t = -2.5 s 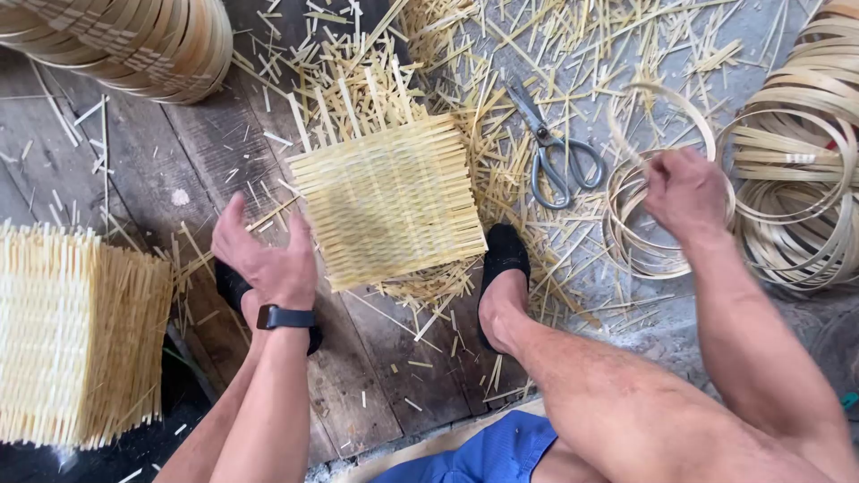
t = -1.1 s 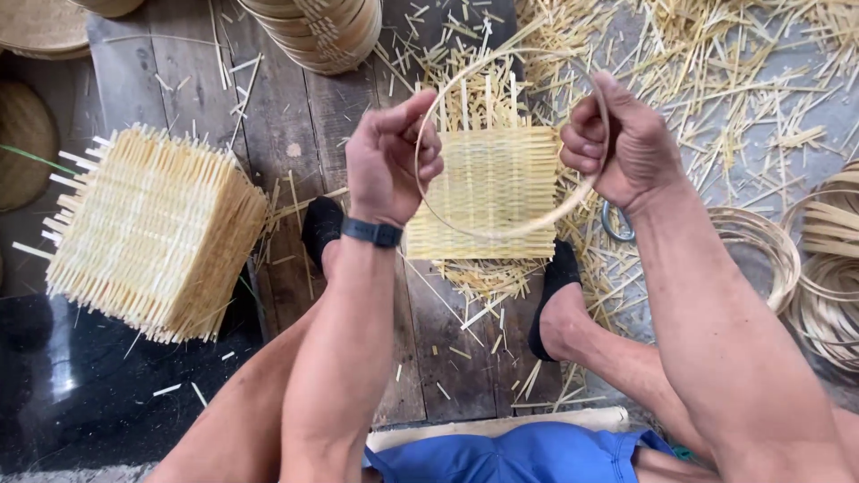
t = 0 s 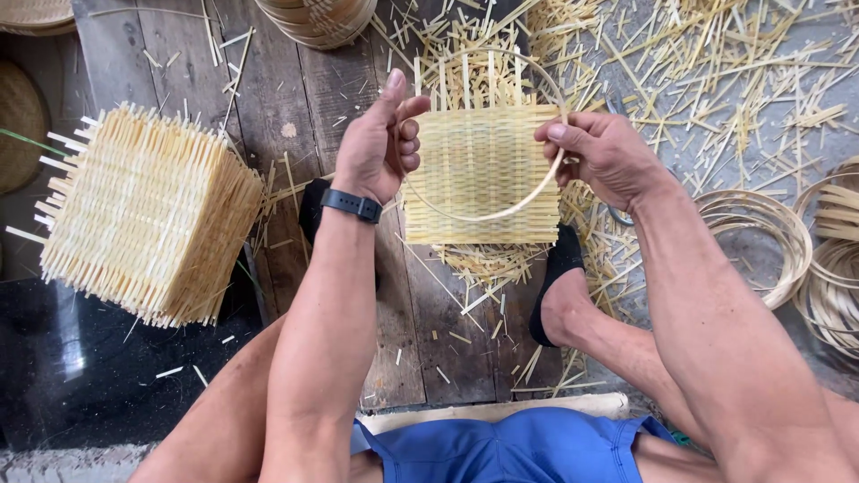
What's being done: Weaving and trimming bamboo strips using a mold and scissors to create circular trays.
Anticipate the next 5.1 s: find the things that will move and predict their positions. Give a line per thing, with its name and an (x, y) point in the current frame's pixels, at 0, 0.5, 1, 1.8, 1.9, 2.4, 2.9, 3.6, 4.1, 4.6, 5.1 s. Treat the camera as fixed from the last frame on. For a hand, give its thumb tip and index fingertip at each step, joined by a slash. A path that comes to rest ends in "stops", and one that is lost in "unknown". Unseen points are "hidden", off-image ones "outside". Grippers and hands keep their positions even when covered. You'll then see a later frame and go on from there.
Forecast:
thin bamboo hoop: (479, 134) (476, 161) (477, 166) (480, 175) (479, 175) (476, 176) (484, 166) (476, 172) (473, 161) (493, 165) (487, 151)
woven bamboo mat: (481, 174) (481, 174) (481, 174) (481, 174) (481, 174) (481, 174) (485, 155) (477, 155) (483, 165) (527, 98) (518, 83)
large metal scissors: (616, 114) (616, 114) (616, 114) (616, 114) (616, 114) (616, 114) (616, 114) (616, 114) (616, 114) (615, 155) (620, 190)
left hand: (404, 78)/(421, 106) (419, 172)/(413, 137) (420, 163)/(413, 150) (424, 179)/(417, 170) (420, 177)/(415, 171) (422, 173)/(417, 165) (472, 111)/(471, 104) (467, 108)/(462, 120) (489, 139)/(486, 98) (481, 207)/(514, 191) (518, 182)/(507, 116)
right hand: (557, 120)/(541, 139) (531, 157)/(543, 156) (534, 160)/(541, 159) (536, 167)/(546, 161) (534, 168)/(543, 164) (531, 159)/(541, 160) (479, 218)/(482, 238) (483, 109)/(490, 123) (720, 125)/(743, 149) (605, 206)/(639, 177) (593, 214)/(614, 231)

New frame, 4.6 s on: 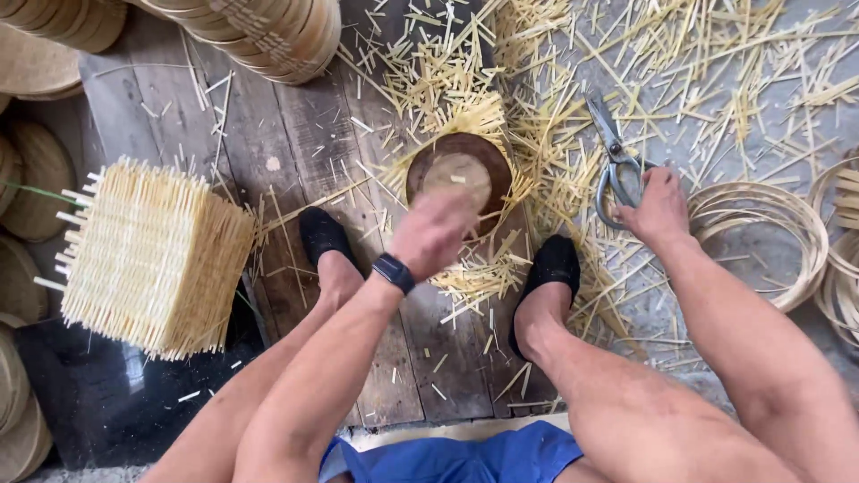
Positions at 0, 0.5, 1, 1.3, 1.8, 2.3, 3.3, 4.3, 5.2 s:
thin bamboo hoop: (459, 185) (457, 170) (464, 186) (469, 188) (473, 189) (473, 183) (475, 192) (483, 189) (486, 194)
woven bamboo mat: (463, 123) (460, 114) (459, 125) (462, 127) (464, 127) (472, 120) (459, 130) (459, 141) hidden
round dark wooden mold: (459, 182) (460, 166) (468, 181) (473, 183) (478, 186) (478, 179) (479, 190) (488, 190) (488, 191)
large metal scissors: (616, 152) (618, 194) (557, 201) (569, 186) (566, 177) (554, 167) (560, 169) (572, 172) (560, 169)
left hand: (455, 227)/(479, 211) (493, 198)/(472, 132) (505, 192)/(442, 151) (507, 199)/(451, 151) (504, 212)/(468, 148) (515, 193)/(447, 154) (491, 234)/(495, 155) (474, 229)/(507, 169) (508, 221)/(481, 153)
right hand: (614, 206)/(650, 172) (593, 219)/(622, 234) (551, 223)/(596, 208) (585, 203)/(611, 202) (580, 185)/(606, 180) (565, 187)/(604, 166) (584, 184)/(607, 173) (604, 178)/(621, 177) (588, 188)/(608, 178)

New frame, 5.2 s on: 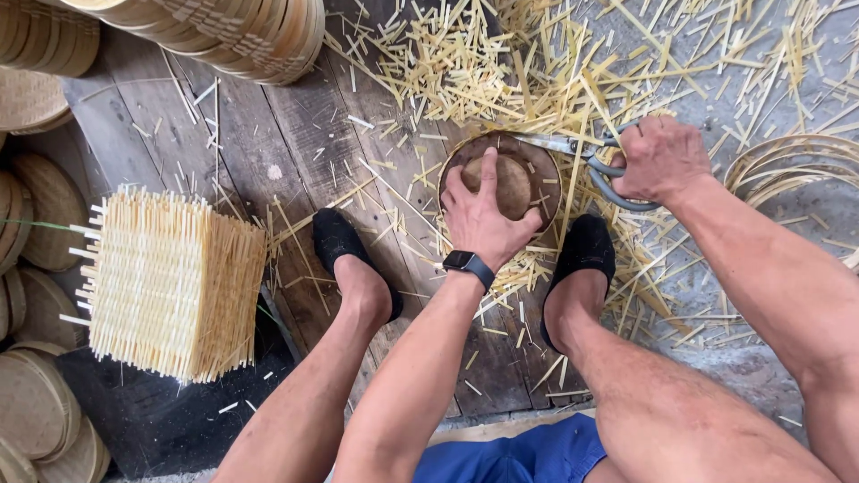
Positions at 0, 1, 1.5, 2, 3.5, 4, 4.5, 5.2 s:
thin bamboo hoop: (501, 190) (497, 198) (495, 196) (494, 195) (502, 212) (494, 191) (496, 159) (475, 177)
woven bamboo mat: hidden hidden hidden hidden hidden hidden (500, 152) (475, 177)
round dark wooden mold: (502, 188) (500, 195) (501, 195) (498, 193) (499, 211) (491, 189) (526, 169) (620, 150)
large metal scissors: (580, 148) (587, 156) (577, 150) (629, 113) (641, 111) stops
left hand: (527, 217)/(490, 148) (526, 234)/(514, 161) (505, 243)/(528, 178) (521, 229)/(506, 161) (453, 207)/(446, 211) (468, 229)/(464, 224) (494, 197)/(477, 164) (413, 184)/(430, 175)
right hand: (613, 166)/(635, 152) (605, 177)/(644, 154) (589, 179)/(633, 144) (636, 147)/(670, 161) (555, 207)/(560, 203) (539, 217)/(537, 219) (500, 185)/(566, 124) (647, 154)/(612, 151)

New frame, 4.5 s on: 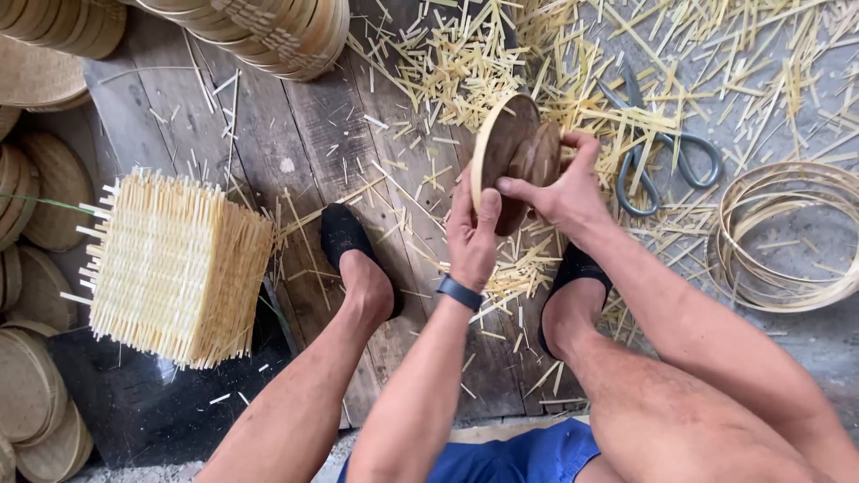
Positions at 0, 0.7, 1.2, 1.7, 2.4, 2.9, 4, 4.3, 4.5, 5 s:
thin bamboo hoop: (502, 154) (477, 176) (487, 178) (374, 107) outside outside stops
woven bamboo mat: (506, 148) (478, 176) (487, 178) (372, 108) outside outside stops
round dark wooden mold: (529, 168) (619, 153) (637, 173) (641, 170) (627, 175) (600, 175) (466, 181) (466, 181) hidden hidden
woven bamboo mat: (156, 266) (156, 266) (156, 266) (156, 266) (156, 266) (156, 266) (149, 265) (187, 133) (440, 188) (472, 193)
left hand: (498, 191)/(482, 160) (417, 180)/(434, 173) (448, 240)/(467, 219) unknown
right hand: (504, 181)/(568, 129) (644, 157)/(611, 155) (655, 174)/(652, 160) (660, 173)/(666, 141) (646, 178)/(653, 138) (628, 175)/(617, 147) (570, 177)/(564, 177) (568, 158)/(551, 164) (563, 162)/(528, 171) (527, 191)/(532, 177)

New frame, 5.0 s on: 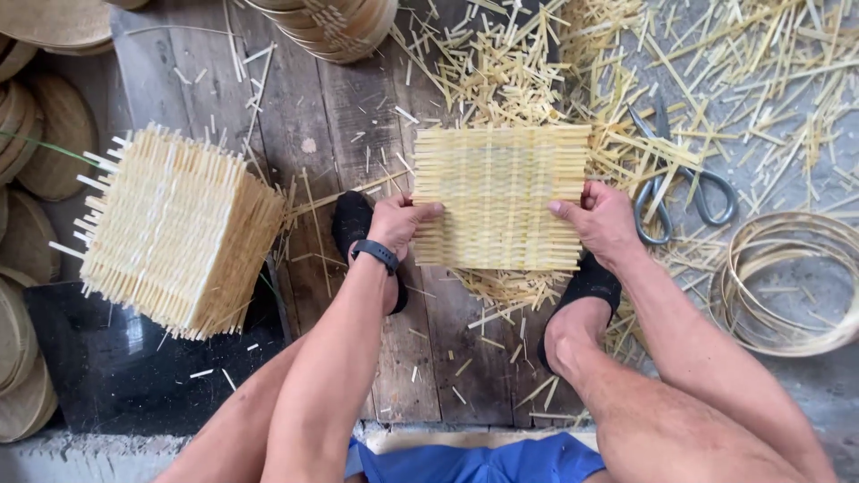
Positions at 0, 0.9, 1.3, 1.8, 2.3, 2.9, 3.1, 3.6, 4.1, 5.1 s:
woven bamboo mat: (501, 197) (523, 188) stops
thin bamboo hoop: hidden (856, 223) (720, 296) (623, 288) (513, 105) (541, 135) (544, 177) (521, 162) (523, 180) (526, 178)
left hand: (440, 201)/(434, 194) (489, 155)/(486, 127) (650, 198)/(658, 195) (491, 115)/(538, 202) (373, 95)/(413, 125) (431, 106)/(435, 144) (461, 114)/(456, 154) (450, 152)/(444, 153) (465, 178)/(457, 171) (466, 177)/(460, 171)
right hand: (555, 204)/(560, 191) (847, 284)/(848, 274) (718, 215)/(745, 200) (529, 233)/(544, 214) (660, 4)/(614, 69) (644, 63)/(625, 122) (630, 82)/(655, 130) (587, 159)/(589, 148) (583, 177)/(592, 169) (589, 174)/(599, 166)

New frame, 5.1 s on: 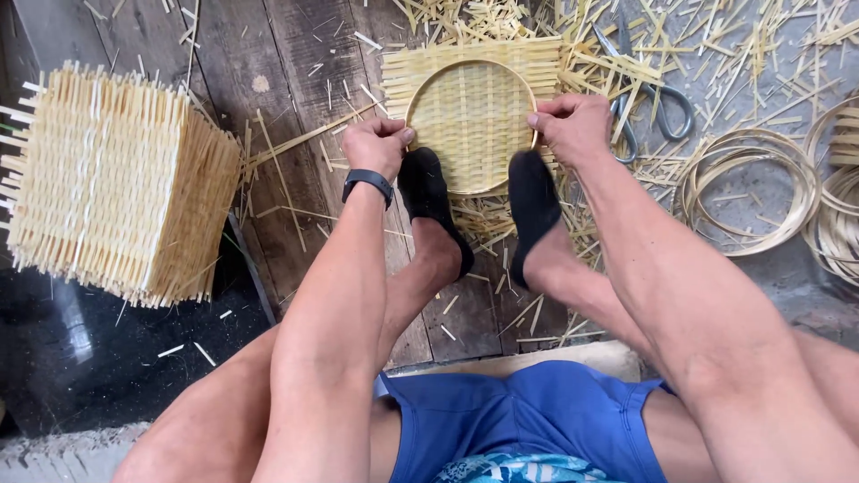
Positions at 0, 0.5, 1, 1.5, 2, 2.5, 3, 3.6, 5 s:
round dark wooden mold: hidden hidden hidden hidden hidden hidden hidden (486, 119) (509, 143)
large metal scissors: (635, 81) (635, 81) (635, 81) (635, 81) (635, 81) (635, 81) (635, 81) (621, 99) (570, 108)
woven bamboo mat: (471, 118) (483, 96) (480, 111) (485, 89) (486, 101) (481, 133) (500, 110) (573, 113) (512, 67)
thin bamboo hoop: (471, 126) (479, 118) (476, 127) (476, 118) (479, 128) (474, 145) (475, 116) (486, 121) (505, 142)
left hand: (409, 130)/(402, 124) (463, 67)/(457, 46) (472, 57)/(471, 49) (470, 56)/(477, 46) (475, 56)/(472, 67) (454, 64)/(445, 88) (482, 87)/(463, 69) (503, 161)/(488, 119) (517, 173)/(531, 108)
right hand: (533, 117)/(541, 108) (484, 160)/(489, 190) (474, 184)/(476, 205) (491, 126)/(494, 127) (494, 60)/(502, 83) (818, 22)/(812, 54) (768, 199)/(750, 199) (616, 152)/(640, 125) (576, 132)/(615, 114)

